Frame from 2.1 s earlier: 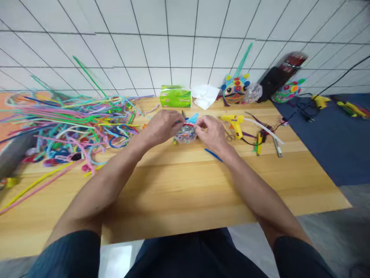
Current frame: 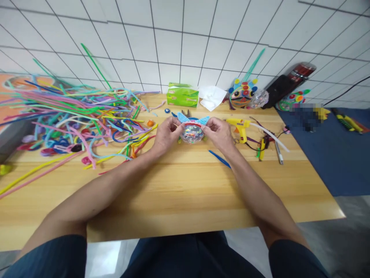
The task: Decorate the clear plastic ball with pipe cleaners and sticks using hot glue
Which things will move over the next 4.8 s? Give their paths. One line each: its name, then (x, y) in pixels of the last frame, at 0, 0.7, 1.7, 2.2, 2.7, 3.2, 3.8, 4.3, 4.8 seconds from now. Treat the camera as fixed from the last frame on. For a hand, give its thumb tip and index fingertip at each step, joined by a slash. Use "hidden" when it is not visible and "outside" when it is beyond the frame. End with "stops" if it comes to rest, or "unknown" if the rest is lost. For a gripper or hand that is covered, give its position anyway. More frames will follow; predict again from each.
left hand: (183, 125)/(179, 128) (186, 123)/(181, 125) (194, 123)/(182, 127) (197, 124)/(181, 129) (192, 124)/(184, 130) (188, 125)/(183, 129) (188, 124)/(186, 116) (188, 123)/(187, 125) (186, 122)/(182, 123)
right hand: (201, 126)/(207, 130) (201, 125)/(208, 128) (196, 124)/(205, 126) (194, 123)/(201, 127) (195, 123)/(206, 129) (197, 124)/(206, 129) (200, 127)/(207, 127) (201, 131)/(208, 126) (196, 134)/(203, 124)

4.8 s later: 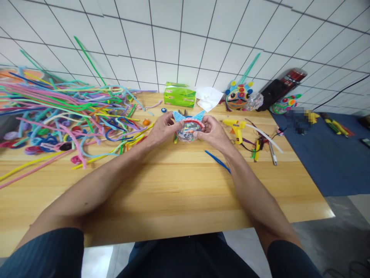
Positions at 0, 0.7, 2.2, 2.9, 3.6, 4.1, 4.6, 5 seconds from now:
yellow hot glue gun: (236, 126) (236, 126) (236, 126) (236, 126) (237, 125) (237, 108) (239, 116) (229, 119)
left hand: (183, 122)/(179, 123) (184, 137)/(190, 113) (185, 127)/(193, 123) (188, 126)/(192, 127) (188, 126)/(191, 126) (189, 125)/(189, 125) stops
right hand: (193, 134)/(200, 125) (193, 134)/(198, 125) (197, 125)/(194, 127) (203, 119)/(202, 120) (230, 129)/(234, 129) (232, 114)/(230, 116) (231, 124)/(236, 127) (222, 131)/(220, 130)

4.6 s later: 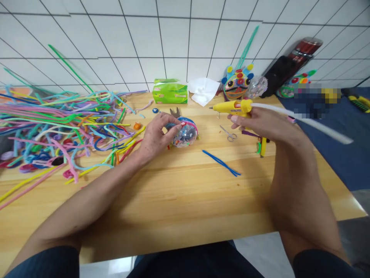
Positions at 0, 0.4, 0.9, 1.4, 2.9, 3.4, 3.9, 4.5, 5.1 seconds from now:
yellow hot glue gun: (236, 107) (223, 112) (213, 117) (211, 117) (212, 116) (214, 116) stops
right hand: (227, 118)/(234, 121) (215, 129)/(214, 126) (205, 130)/(209, 131) (204, 129)/(204, 130) (204, 129)/(207, 129) (206, 130)/(211, 131) (207, 129)/(211, 128) (208, 131)/(211, 128) (209, 130)/(214, 128)

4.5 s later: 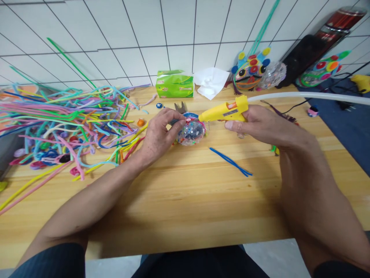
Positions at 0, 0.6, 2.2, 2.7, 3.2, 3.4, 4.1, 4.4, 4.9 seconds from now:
yellow hot glue gun: (229, 110) (228, 110) hidden (249, 106) stops

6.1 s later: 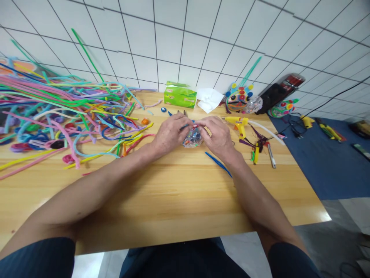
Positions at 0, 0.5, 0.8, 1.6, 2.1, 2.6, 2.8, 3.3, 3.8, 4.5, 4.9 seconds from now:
left hand: (189, 126)/(192, 129) (190, 126)/(193, 128) (190, 129)/(190, 115) (192, 131)/(192, 124) (192, 130)/(191, 123) (192, 130)/(192, 124) (192, 130)/(192, 124) (193, 121)/(193, 122) (188, 130)/(185, 120) (190, 134)/(186, 124) (191, 139)/(187, 122)
right hand: (199, 127)/(192, 125) (199, 128)/(192, 127) (200, 131)/(194, 128) (199, 128)/(197, 133) (204, 132)/(194, 131) (203, 135)/(194, 129) (202, 135)/(194, 128) (193, 141)/(196, 128) (194, 139)/(200, 128) (196, 136)/(201, 127) (199, 133)/(203, 125)

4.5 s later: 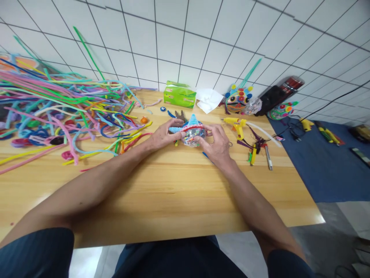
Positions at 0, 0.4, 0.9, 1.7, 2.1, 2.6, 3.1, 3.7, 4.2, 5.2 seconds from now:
left hand: (188, 134)/(184, 124) (189, 138)/(185, 122) (191, 144)/(187, 121) (191, 144)/(186, 122) (192, 143)/(186, 125) (192, 144)/(186, 124) (194, 144)/(187, 123) (195, 144)/(186, 125) (191, 143)/(181, 126) (192, 143)/(182, 125)

